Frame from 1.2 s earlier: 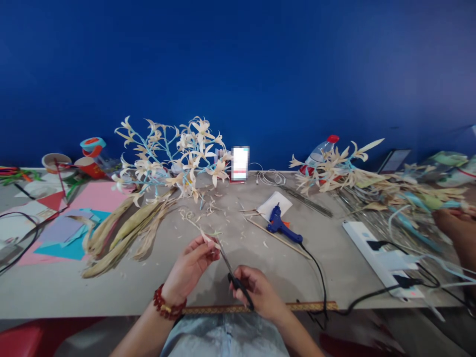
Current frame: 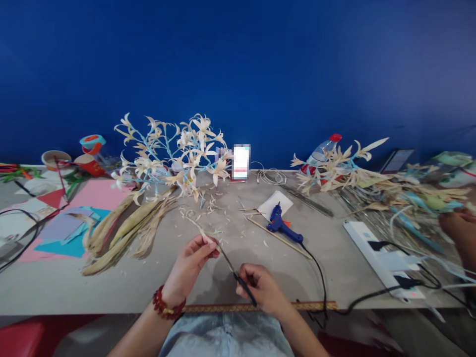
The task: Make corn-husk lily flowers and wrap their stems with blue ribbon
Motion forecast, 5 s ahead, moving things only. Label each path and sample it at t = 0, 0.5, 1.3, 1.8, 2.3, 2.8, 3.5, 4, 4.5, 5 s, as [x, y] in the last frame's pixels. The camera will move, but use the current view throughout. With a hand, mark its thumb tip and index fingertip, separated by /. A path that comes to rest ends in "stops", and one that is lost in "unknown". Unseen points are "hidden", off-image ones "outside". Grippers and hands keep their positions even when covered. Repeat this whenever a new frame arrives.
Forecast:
black-handled scissors: [237, 276] [247, 262] [246, 240] [241, 257] [229, 271] [231, 272] [233, 273] [246, 256] [246, 247] [238, 264]
small corn-husk petal piece: [210, 240] [214, 245] [227, 260] [219, 239] [220, 241] [221, 242] [221, 246] [224, 255] [228, 259] [220, 249]
left hand: [215, 244]/[215, 246] [219, 248]/[218, 251] [226, 254]/[229, 258] [217, 247]/[217, 252] [219, 247]/[220, 254] [221, 247]/[221, 254] [220, 249]/[221, 255] [226, 252]/[225, 259] [226, 254]/[226, 258] [220, 249]/[221, 253]
right hand: [233, 290]/[247, 287] [241, 278]/[245, 275] [229, 253]/[237, 243] [233, 268]/[239, 267] [227, 285]/[236, 284] [225, 284]/[236, 284] [226, 282]/[239, 285] [233, 267]/[242, 262] [229, 259]/[239, 252] [236, 275]/[237, 272]

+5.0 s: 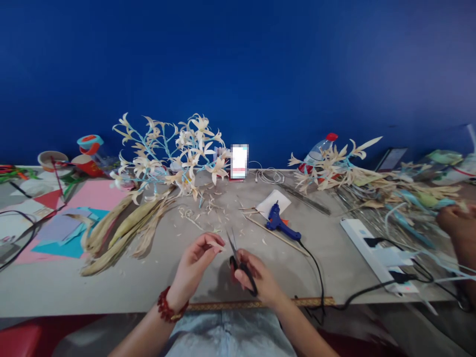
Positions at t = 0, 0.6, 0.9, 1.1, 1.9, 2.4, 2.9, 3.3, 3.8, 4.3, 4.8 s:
black-handled scissors: [237, 261] [236, 271] [236, 272] [236, 272] [245, 246] [245, 240] [233, 270] [232, 269] [233, 270] [249, 246] [242, 244]
small corn-husk petal piece: [219, 247] [219, 246] [219, 245] [218, 244] [226, 254] [228, 256] [220, 242] [219, 242] [220, 245] [225, 259] [222, 253]
left hand: [219, 246]/[220, 250] [219, 245]/[217, 249] [219, 246]/[217, 250] [219, 246]/[216, 250] [231, 257]/[225, 261] [229, 249]/[226, 259] [223, 245]/[221, 254] [223, 245]/[220, 254] [222, 246]/[219, 255] [227, 253]/[222, 263] [222, 246]/[222, 254]
right hand: [235, 271]/[236, 269] [234, 284]/[243, 281] [232, 287]/[244, 282] [232, 287]/[244, 282] [230, 258]/[234, 246] [227, 249]/[235, 240] [231, 282]/[237, 278] [228, 280]/[239, 279] [228, 281]/[240, 280] [232, 259]/[238, 247] [228, 257]/[236, 246]

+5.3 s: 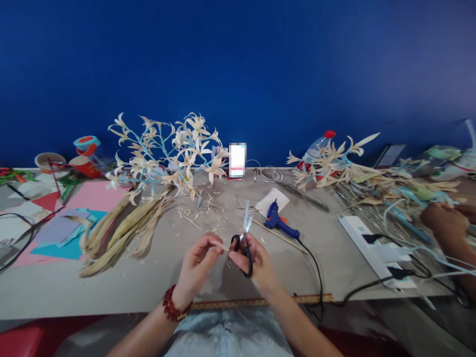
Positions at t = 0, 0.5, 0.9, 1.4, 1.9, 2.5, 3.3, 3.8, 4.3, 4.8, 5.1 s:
black-handled scissors: [244, 244] [232, 266] [233, 267] [237, 264] [242, 246] [229, 267] [230, 269] [233, 266] [253, 253] [251, 253] [247, 255]
small corn-husk petal piece: [222, 247] [218, 243] [218, 243] [216, 245] [223, 256] [219, 242] [219, 244] [217, 249] [218, 249] [218, 247] [226, 261]
left hand: [220, 246]/[223, 252] [217, 243]/[219, 248] [217, 243]/[218, 249] [218, 244]/[218, 251] [223, 250]/[221, 260] [219, 246]/[218, 258] [220, 247]/[217, 259] [217, 247]/[213, 261] [218, 248]/[215, 257] [217, 248]/[215, 254] [224, 255]/[224, 261]
right hand: [229, 254]/[234, 249] [229, 282]/[238, 277] [228, 283]/[241, 277] [228, 278]/[246, 273] [222, 258]/[231, 250] [229, 282]/[234, 278] [224, 282]/[236, 279] [227, 275]/[242, 274] [254, 261]/[262, 257] [258, 265]/[263, 261] [241, 257]/[241, 253]

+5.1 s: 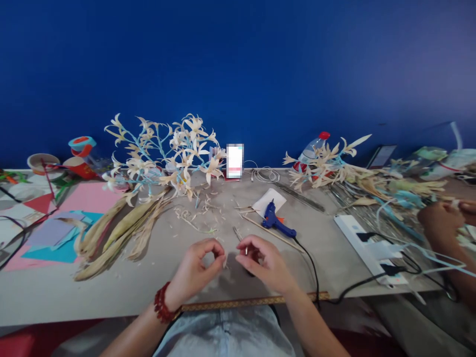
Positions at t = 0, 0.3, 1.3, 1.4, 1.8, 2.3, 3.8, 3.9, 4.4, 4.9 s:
small corn-husk petal piece: [225, 261] [225, 256] [230, 258] [228, 256] [230, 257] [230, 257] [221, 252] [217, 249] [216, 249] [221, 250]
left hand: [223, 255]/[223, 261] [221, 257]/[224, 260] [225, 256]/[229, 258] [223, 254]/[228, 259] [225, 255]/[229, 257] [223, 256]/[230, 258] [215, 251]/[219, 257] [213, 251]/[215, 258] [212, 251]/[214, 258] [217, 249]/[222, 252]
right hand: [239, 257]/[240, 253] [227, 252]/[228, 256] [235, 253]/[233, 257] [235, 256]/[232, 258] [236, 255]/[234, 258] [237, 254]/[236, 256] [227, 248]/[226, 251] [234, 241]/[233, 245] [235, 240]/[233, 244] [226, 248]/[224, 252]

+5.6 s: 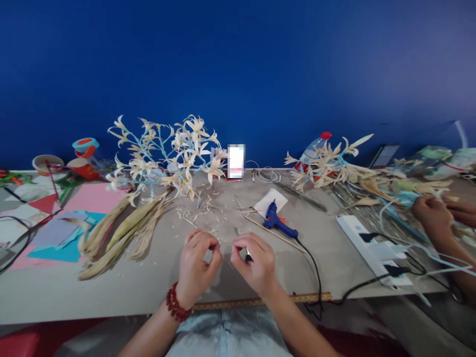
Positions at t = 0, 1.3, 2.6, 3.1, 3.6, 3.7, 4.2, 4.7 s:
small corn-husk petal piece: [221, 248] [221, 249] [225, 260] [226, 255] [225, 256] [225, 258] [226, 268] [222, 265]
left hand: [215, 245]/[219, 251] [218, 248]/[221, 253] [225, 259]/[224, 267] [226, 254]/[224, 261] [220, 259]/[222, 259] [221, 258]/[220, 261] [223, 267]/[218, 270] [216, 262]/[212, 268]
right hand: [237, 247]/[234, 251] [237, 244]/[237, 249] [228, 258]/[229, 259] [227, 250]/[231, 256] [231, 249]/[235, 256] [230, 251]/[232, 258] [233, 265]/[234, 267] [234, 261]/[235, 262]

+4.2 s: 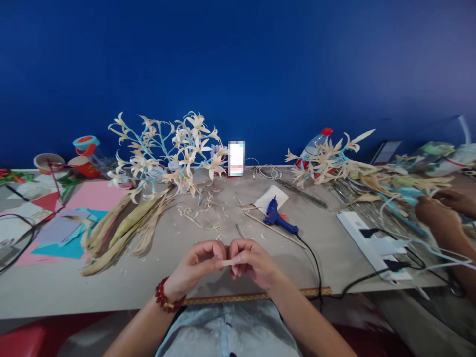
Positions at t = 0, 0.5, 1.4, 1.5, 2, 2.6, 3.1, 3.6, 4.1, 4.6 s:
small corn-husk petal piece: [228, 263] [223, 260] [226, 190] [217, 187] [219, 182] hidden hidden hidden hidden hidden
narrow corn-husk strip: [248, 209] [248, 209] [248, 209] [248, 209] [248, 209] [248, 209] [248, 209] [248, 209] [249, 209] [226, 242]
left hand: [224, 261]/[220, 265] [217, 257]/[214, 263] [211, 237]/[214, 241] [212, 239]/[214, 245] [212, 238]/[213, 245] [176, 230]/[177, 225] [197, 237]/[205, 229] [181, 239]/[184, 232] [188, 244]/[192, 239] [218, 237]/[222, 240]
right hand: [234, 260]/[235, 262] [235, 256]/[236, 257] [224, 192]/[225, 194] [218, 187]/[219, 189] [218, 182]/[219, 182] [258, 250]/[255, 250] [256, 252]/[253, 253] [258, 246]/[254, 247] [252, 207]/[251, 210] [235, 239]/[231, 241]

